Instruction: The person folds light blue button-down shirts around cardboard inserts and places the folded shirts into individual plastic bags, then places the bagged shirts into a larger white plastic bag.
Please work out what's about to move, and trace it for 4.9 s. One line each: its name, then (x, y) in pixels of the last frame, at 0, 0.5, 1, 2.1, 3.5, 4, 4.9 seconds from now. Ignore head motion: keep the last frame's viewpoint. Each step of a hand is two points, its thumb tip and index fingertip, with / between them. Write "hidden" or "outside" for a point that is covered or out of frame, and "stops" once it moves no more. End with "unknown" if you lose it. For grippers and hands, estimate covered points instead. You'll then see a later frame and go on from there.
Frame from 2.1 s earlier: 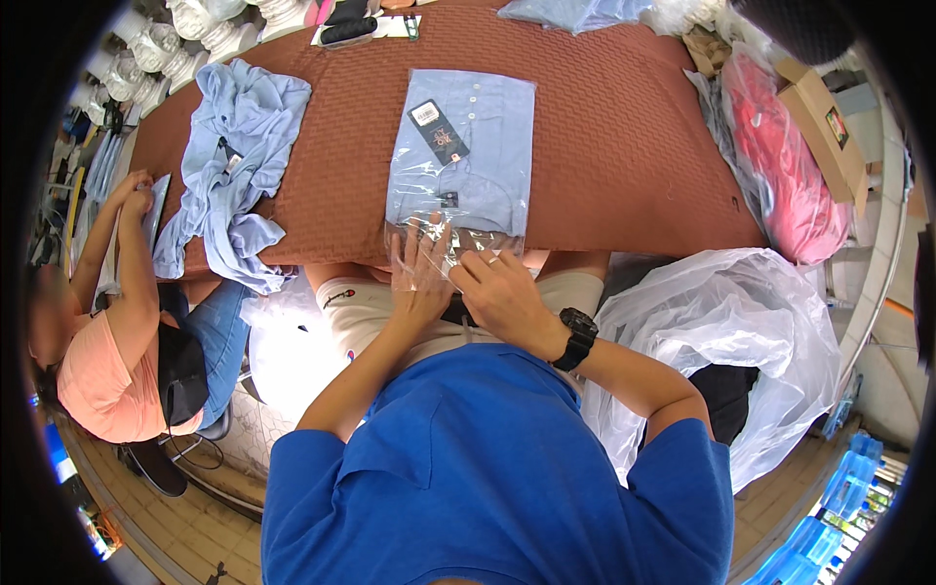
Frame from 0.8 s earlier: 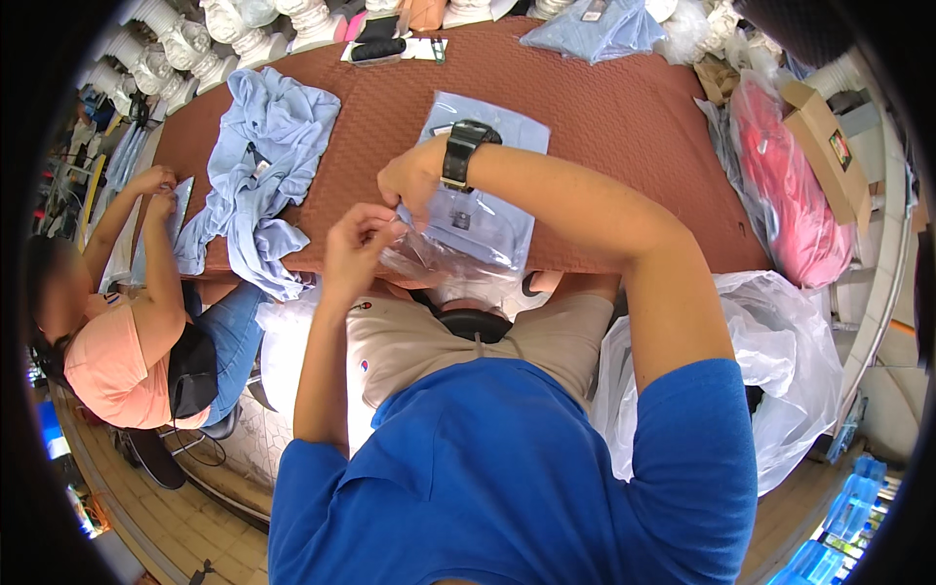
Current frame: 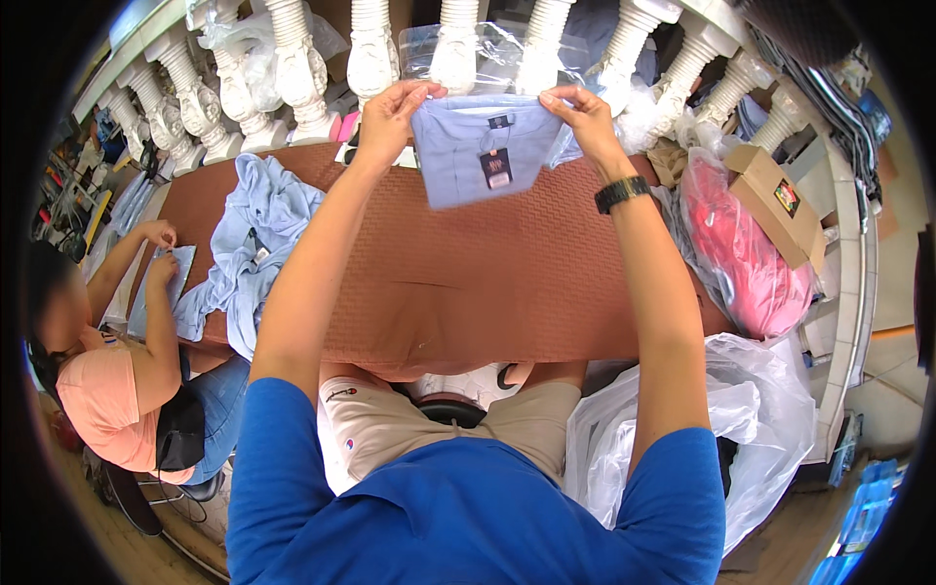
folded light blue shirt in clear bag: (486, 143) (464, 259) stops
left hand: (428, 93)/(441, 93) (419, 323)/(431, 309) (415, 337)/(425, 325) (412, 290)/(410, 299) (467, 268)/(471, 238) stops
right hand: (544, 104)/(544, 102) (525, 324)/(516, 310) (522, 333)/(517, 325) (517, 281)/(522, 293) (473, 260)/(479, 237) stops

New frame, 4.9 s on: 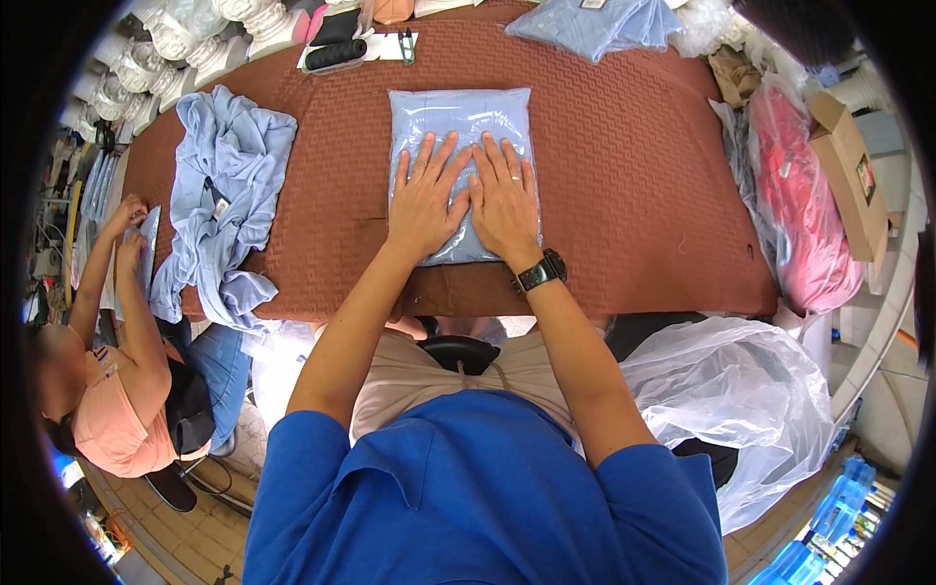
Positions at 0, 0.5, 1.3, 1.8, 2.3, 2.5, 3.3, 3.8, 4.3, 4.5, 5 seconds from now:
right hand: (477, 180)/(481, 149) (477, 180)/(481, 148) (477, 126)/(484, 97) (467, 126)/(475, 100) (467, 123)/(475, 99) (467, 124)/(475, 100) (468, 124)/(477, 101) (477, 111)/(486, 86) (466, 158)/(468, 129) stops

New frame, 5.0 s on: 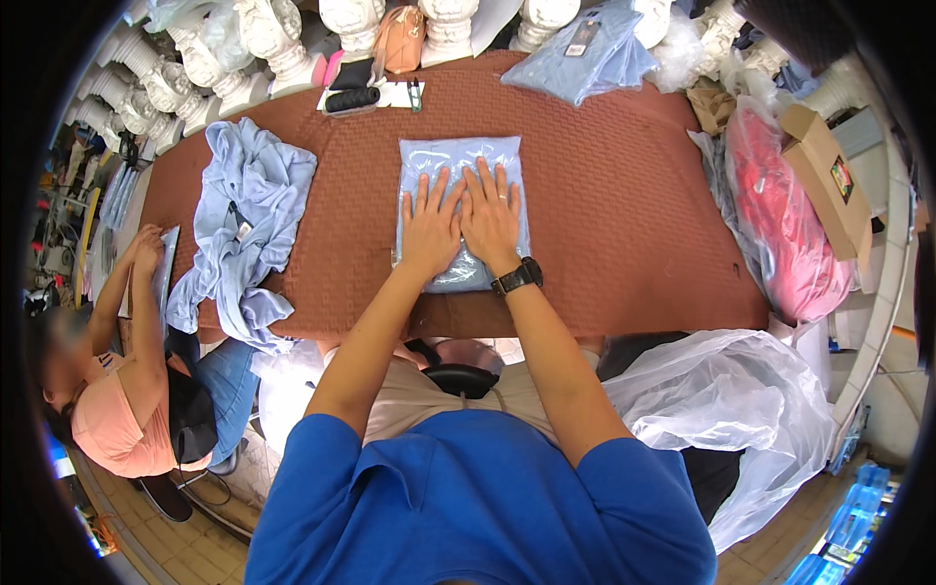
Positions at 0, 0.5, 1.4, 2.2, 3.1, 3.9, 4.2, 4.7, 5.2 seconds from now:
folded light blue shirt in clear bag: (462, 212) (462, 212) (462, 212) (467, 214) (467, 167) (477, 221) (477, 221) hidden hidden
folded light blue shirt in clear bag: (570, 58) (570, 58) (570, 58) (570, 58) (570, 58) (574, 58) (536, 66) (477, 227) (477, 227)
folded light blue shirt in clear bag: hidden hidden hidden hidden hidden hidden (594, 2) (594, 2) (572, 43)
left hand: (460, 210)/(462, 180) (458, 179)/(449, 148) (457, 227)/(454, 195) (405, 177)/(400, 179) (363, 168)/(366, 153) (377, 261)/(366, 252) (361, 258)/(358, 251) (413, 275)/(392, 249) (489, 300)/(483, 250)
right hand: (468, 193)/(470, 171) (468, 176)/(478, 149) (472, 212)/(482, 181) (525, 178)/(530, 180) (574, 195)/(554, 159) (564, 67)/(582, 83) (557, 75)/(549, 80) (582, 122)/(600, 123) (604, 47)/(611, 56)

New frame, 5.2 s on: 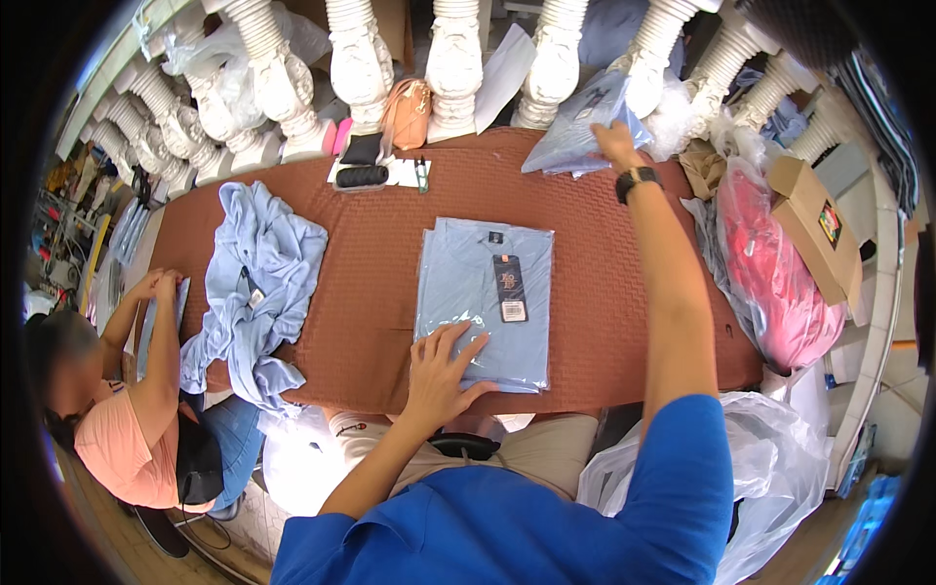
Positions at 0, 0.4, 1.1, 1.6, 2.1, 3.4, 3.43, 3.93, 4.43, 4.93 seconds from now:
folded light blue shirt in clear bag: (578, 129) (519, 279) (491, 307) hidden hidden hidden hidden hidden hidden hidden
folded light blue shirt in clear bag: hidden (606, 130) (594, 129) (505, 296) (491, 304) hidden hidden hidden hidden hidden
bagged light blue shirt with orange tag: hidden hidden hidden (610, 126) (598, 128) (471, 331) (466, 335) (292, 507) (303, 509) (382, 453)
left hand: (496, 379)/(491, 334) (428, 297)/(437, 279) (420, 275)/(412, 252) (458, 305)/(444, 269) (448, 310)/(417, 260) (458, 308)/(456, 292) (456, 312)/(450, 292) (322, 483)/(305, 452) (347, 508)/(303, 491) (346, 456)/(319, 443)
right hand: (606, 121)/(613, 129) (568, 290)/(558, 295) (610, 138)/(613, 134) (639, 172)/(654, 180) (620, 121)/(632, 120) (565, 272)/(536, 281) (567, 274)/(536, 281) (379, 404)/(374, 396) (403, 425)/(413, 423) (466, 440)/(478, 435)

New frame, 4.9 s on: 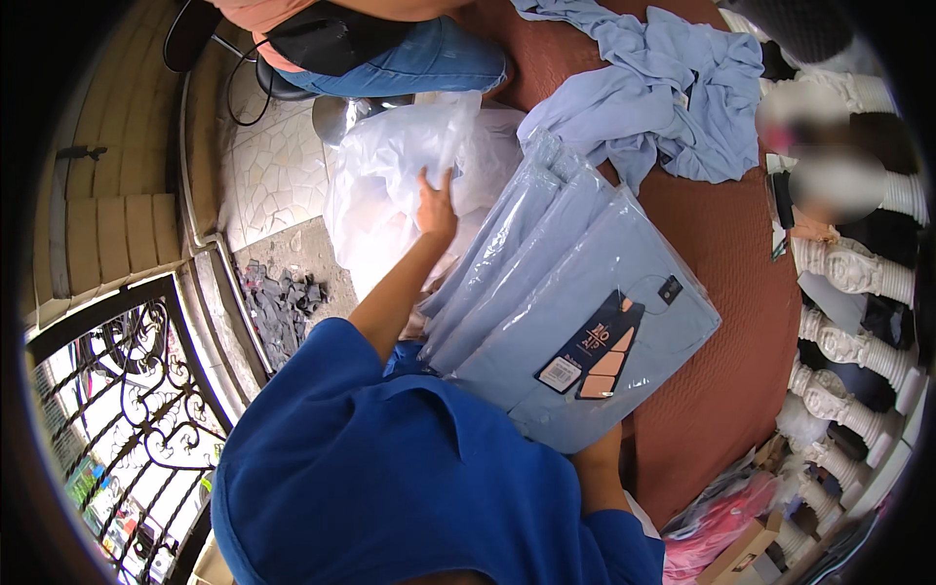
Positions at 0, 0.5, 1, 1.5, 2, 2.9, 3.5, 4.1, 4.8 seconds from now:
bagged light blue shirt with orange tag: (585, 322) (531, 266) (527, 269) (428, 198) (359, 217) (393, 171) (393, 171) hidden hidden
large white plastic bag: (402, 183) (364, 199) (373, 214) (300, 232) (322, 220) (354, 207) (310, 192) (451, 190) (429, 165)
left hand: (452, 209)/(452, 171) (335, 330)/(348, 279) (344, 175)/(337, 171) (244, 198)/(257, 172) (207, 184)/(211, 153) (251, 188)/(250, 155) (216, 243)/(252, 162) (530, 250)/(541, 248) (475, 203)/(485, 188)
right hand: (591, 373)/(572, 365) (572, 333)/(558, 328) (559, 336)/(550, 330) (437, 170)/(449, 173) (424, 196)/(442, 195) (476, 200)/(493, 182) (465, 231)/(478, 217) (539, 165)/(535, 163) (534, 219)/(537, 194)

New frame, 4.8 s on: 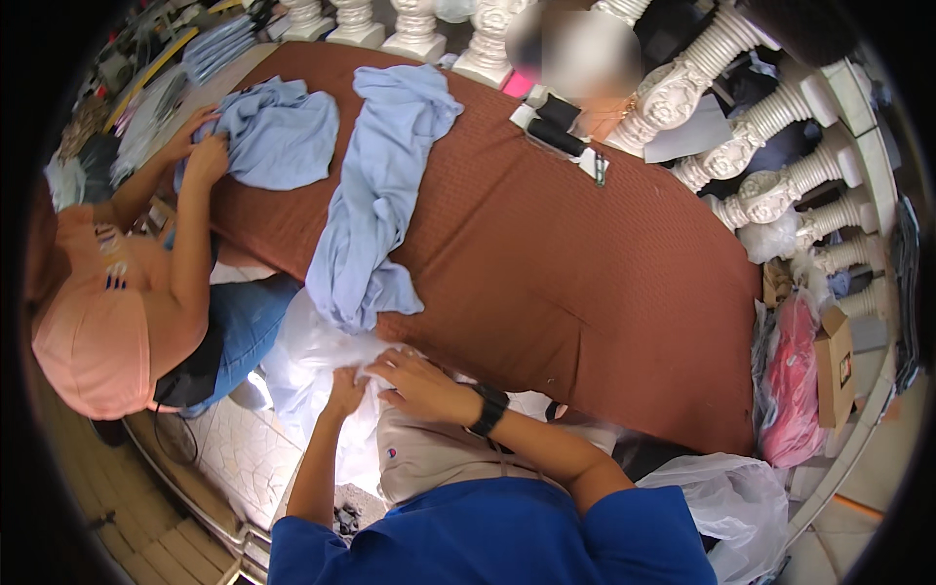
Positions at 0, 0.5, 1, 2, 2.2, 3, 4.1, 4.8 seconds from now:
large white plastic bag: (325, 377) (302, 376) (319, 385) stops
unfolded light blue button-down shirt: (373, 190) (373, 190) (373, 190) (425, 187) (460, 234) (605, 146) (730, 211) (551, 176)
left hand: (370, 383)/(368, 364) (375, 331)/(370, 318) (369, 369)/(366, 350) (424, 109)/(428, 99) (459, 83)/(464, 94) outside unknown
right hand: (385, 389)/(371, 371) (452, 434)/(448, 419) (450, 441)/(446, 422) (603, 340)/(598, 312) (617, 242)/(624, 197) (811, 106)/(808, 89) unknown

